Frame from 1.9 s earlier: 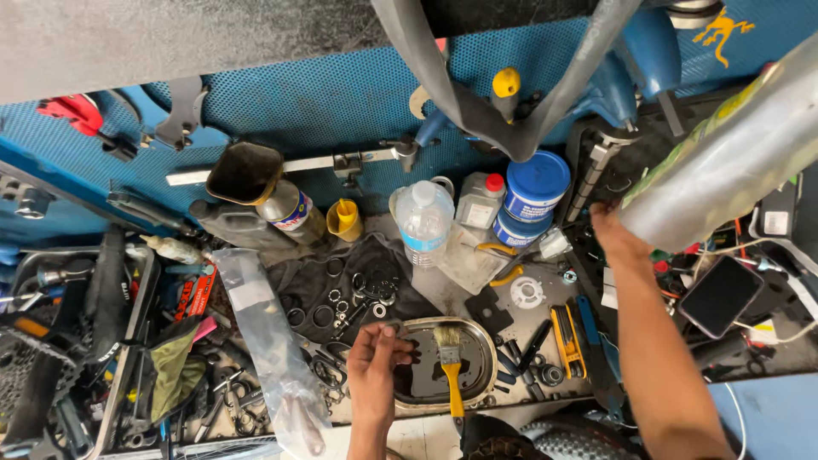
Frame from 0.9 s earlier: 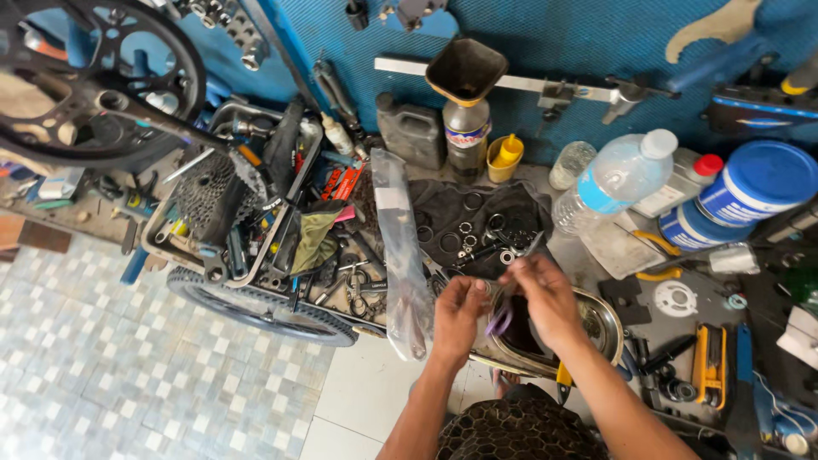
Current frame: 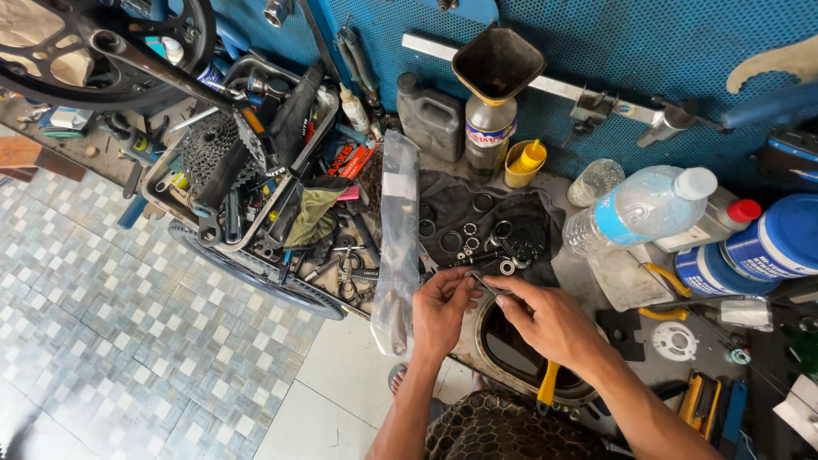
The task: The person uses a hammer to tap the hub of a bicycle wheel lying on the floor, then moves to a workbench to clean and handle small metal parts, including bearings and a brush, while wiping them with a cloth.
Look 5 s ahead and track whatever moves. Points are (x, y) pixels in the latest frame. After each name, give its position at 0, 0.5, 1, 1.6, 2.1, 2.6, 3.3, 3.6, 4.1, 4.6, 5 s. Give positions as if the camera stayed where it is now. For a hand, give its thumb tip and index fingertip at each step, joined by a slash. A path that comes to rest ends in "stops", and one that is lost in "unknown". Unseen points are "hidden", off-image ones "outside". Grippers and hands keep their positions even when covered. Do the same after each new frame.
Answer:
purple-handled scissors: (501, 293) (489, 292) (479, 303) hidden hidden hidden (530, 346) (553, 360) (547, 374) (531, 366) (526, 362)
small steel ball bearing: (474, 276) (465, 278) (463, 284) (466, 299) (460, 304) (449, 301) (442, 312) (446, 338) (418, 370) (403, 370) (408, 358)
thin bearing seal ring: hidden hidden hidden hidden hidden hidden (472, 324) (493, 344) (490, 355) (473, 352) (469, 349)
left hand: (470, 281)/(471, 271) (462, 281)/(463, 274) (457, 284)/(464, 280) (450, 299)/(460, 296) (442, 305)/(454, 302) (441, 307)/(449, 301) (417, 310)/(439, 312) (417, 333)/(440, 335) (394, 342)/(422, 358) (378, 340)/(407, 363) (382, 351)/(405, 358)
right hand: (503, 302)/(489, 277) (489, 299)/(480, 278) (476, 311)/(473, 287) (482, 318)/(479, 307) (474, 323)/(471, 312) (481, 320)/(487, 287) (487, 332)/(491, 322) (515, 349)/(517, 333) (513, 359)/(515, 342) (496, 355)/(496, 337) (489, 353)/(490, 337)

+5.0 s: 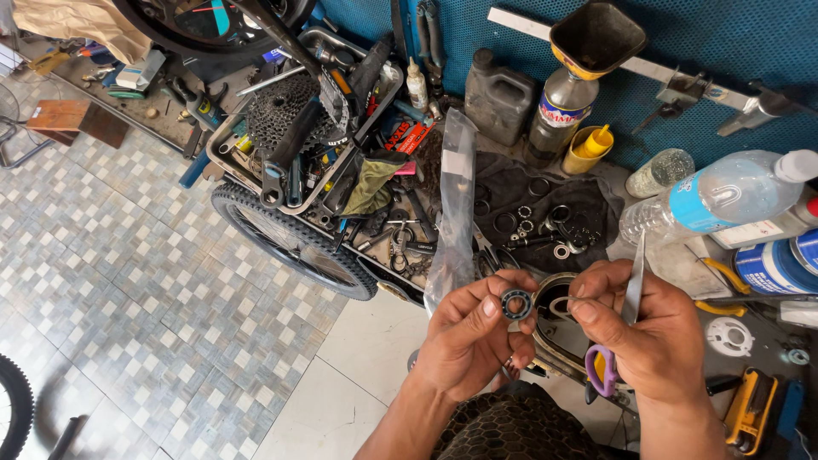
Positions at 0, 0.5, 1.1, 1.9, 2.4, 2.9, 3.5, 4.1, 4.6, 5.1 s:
purple-handled scissors: (626, 319) (624, 322) (616, 324) (589, 307) (580, 303) (564, 301) (589, 350) (625, 367) (638, 356) (655, 360)
small steel ball bearing: (516, 304) (507, 304) (504, 311) (520, 294) (512, 288) (500, 286) (534, 333) (576, 344) (580, 330) (592, 326)
thin bearing seal ring: (562, 307) (559, 309) (550, 312) (522, 294) hidden hidden hidden hidden hidden hidden
left hand: (491, 296)/(511, 304) (482, 291)/(503, 304) (478, 295)/(505, 308) (502, 299)/(517, 293) (505, 299)/(509, 286) (493, 288)/(496, 290) (536, 340)/(532, 337) (577, 352)/(575, 350) (581, 337)/(583, 329) (593, 335)/(593, 320)
right hand: (585, 311)/(587, 296) (584, 313)/(585, 296) (570, 316)/(573, 299) (538, 299)/(541, 288) (528, 295)/(528, 283) (518, 299)/(516, 291) (547, 345)/(547, 338) (585, 359)/(588, 353) (595, 346)/(597, 338) (609, 343)/(617, 328)

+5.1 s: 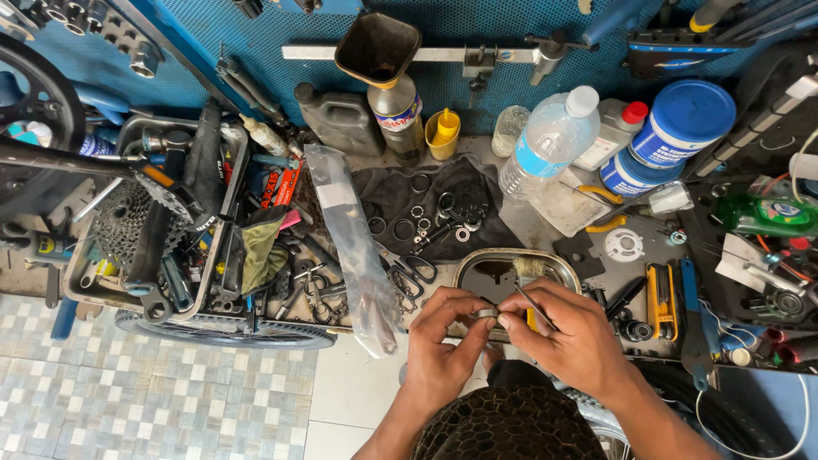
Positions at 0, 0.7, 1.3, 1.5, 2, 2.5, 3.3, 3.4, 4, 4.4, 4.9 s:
purple-handled scissors: (547, 321) (548, 321) (539, 259) (542, 218) (531, 215) (609, 271) (559, 267) (556, 268) (525, 256) (542, 251) (506, 248)
small steel ball bearing: (487, 313) (490, 316) (502, 267) (514, 226) (501, 234) stops
small steel ball bearing: (463, 234) (463, 234) (463, 234) (463, 234) (463, 234) (463, 234) hidden hidden hidden hidden (434, 236)
left hand: (490, 322)/(485, 308) (493, 326)/(487, 314) (466, 267)/(483, 277) (430, 239)/(431, 252) (460, 242)/(451, 232) (471, 244)/(456, 228) (464, 242)/(455, 231) (471, 241)/(463, 230) (468, 234)/(453, 230) (465, 217)/(459, 214) (423, 239)/(436, 236)
right hand: (506, 323)/(508, 305) (508, 325)/(512, 307) (509, 274)/(510, 264) (518, 229)/(523, 222) (519, 226)/(525, 220) (580, 268)/(584, 264) (532, 263)/(537, 255) (530, 262)/(534, 256) (526, 258)/(520, 251) (547, 260)/(543, 255) (509, 247)/(497, 250)

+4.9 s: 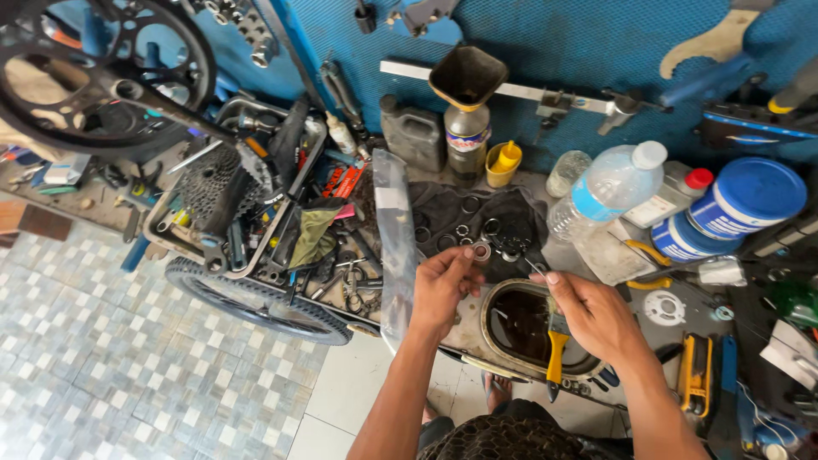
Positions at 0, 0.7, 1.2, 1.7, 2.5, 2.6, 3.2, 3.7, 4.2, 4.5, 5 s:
purple-handled scissors: (547, 277) (459, 287) (450, 298) (465, 270) (443, 310) (436, 318) (431, 329) (436, 326) (431, 337) (434, 347) (439, 336)
small steel ball bearing: (481, 252) (396, 287) (389, 277) (335, 287) (383, 313) (382, 312) (381, 309) (381, 310) (385, 306) (390, 322) (381, 337)
left hand: (470, 251)/(482, 252) (376, 283)/(399, 279) (383, 284)/(393, 278) (318, 287)/(335, 286) (376, 317)/(383, 311) (375, 317)/(384, 310) (382, 320)/(380, 312) (383, 319)/(377, 315) (384, 315)/(387, 311) (381, 326)/(386, 319) (365, 347)/(379, 337)
right hand: (551, 276)/(537, 278) (460, 289)/(456, 282) (439, 310)/(423, 281) (465, 282)/(456, 254) (429, 315)/(418, 292) (422, 323)/(408, 301) (410, 331)/(398, 312) (412, 328)/(400, 311) (406, 327)/(397, 308) (407, 334)/(402, 320) (412, 343)/(403, 345)

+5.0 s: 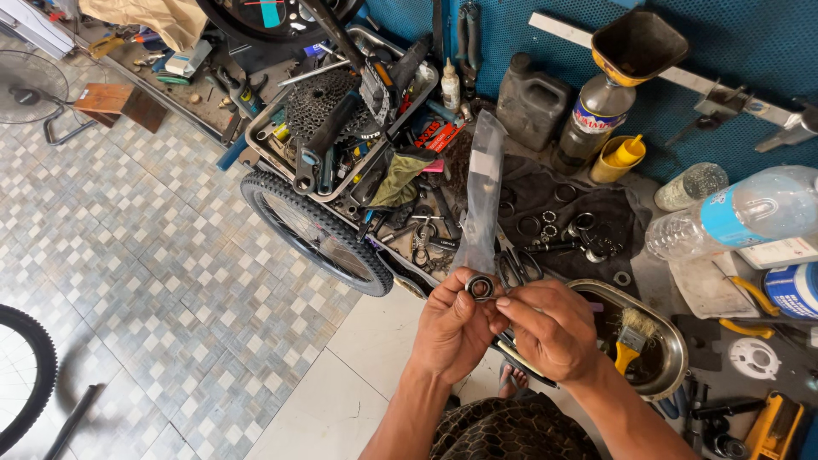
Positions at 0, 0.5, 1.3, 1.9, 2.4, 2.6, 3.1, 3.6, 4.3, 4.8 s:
purple-handled scissors: (543, 303) (539, 312) (593, 313) (613, 338) (616, 334) (618, 336) (615, 336) (617, 337) (625, 342) (549, 275)
small steel ball bearing: (481, 287) (479, 295) (478, 287) (465, 270) (477, 260) (477, 260) (480, 264) (483, 267) (476, 262) (498, 269)
left hand: (461, 292)/(475, 288) (460, 304)/(473, 293) (459, 294)/(472, 285) (461, 274)/(463, 270) (474, 265)/(476, 260) (467, 263)/(475, 261) (464, 265)/(477, 266) (467, 267)/(482, 268) (470, 261)/(478, 259) (492, 272)/(498, 269)
right hand: (506, 303)/(507, 300) (503, 309)/(506, 309) (501, 309)/(491, 285) (502, 314)/(483, 275) (512, 299)/(497, 263) (512, 299)/(499, 264) (512, 297)/(501, 261) (511, 297)/(495, 259) (509, 301)/(504, 263) (510, 278)/(511, 276)

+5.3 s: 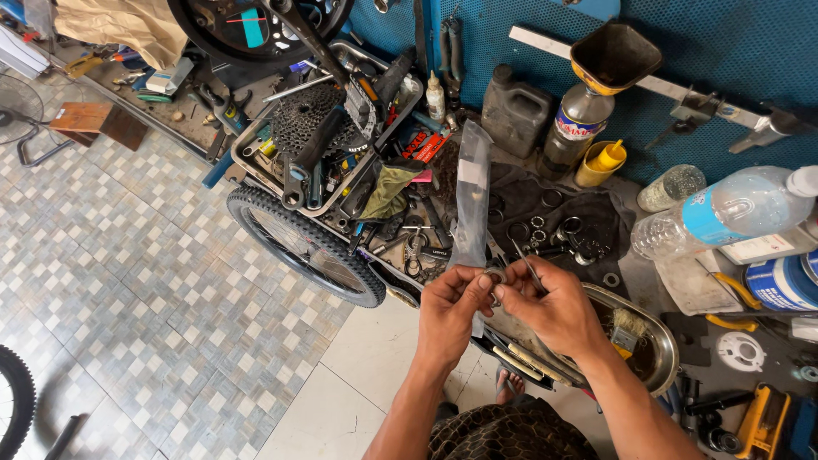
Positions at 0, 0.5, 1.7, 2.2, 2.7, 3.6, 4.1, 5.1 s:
purple-handled scissors: (538, 284) (532, 299) (567, 306) (560, 300) (558, 299) (758, 325) (752, 340) (782, 344)
small steel ball bearing: (493, 277) (470, 292) (509, 298) (507, 297) (513, 298) (563, 282) (585, 274) (585, 274)
left hand: (487, 279)/(492, 280) (457, 276)/(472, 285) (502, 306)/(511, 299) (510, 306)/(507, 304) (517, 307)/(514, 303) (554, 273)/(543, 272) (570, 268)/(565, 263) (570, 333)/(565, 325)
right hand: (500, 295)/(503, 291) (493, 306)/(495, 268) (525, 309)/(524, 300) (524, 308)/(525, 297) (530, 309)/(529, 299) (706, 311)/(711, 302) (725, 332)/(736, 328) (729, 427)/(759, 407)

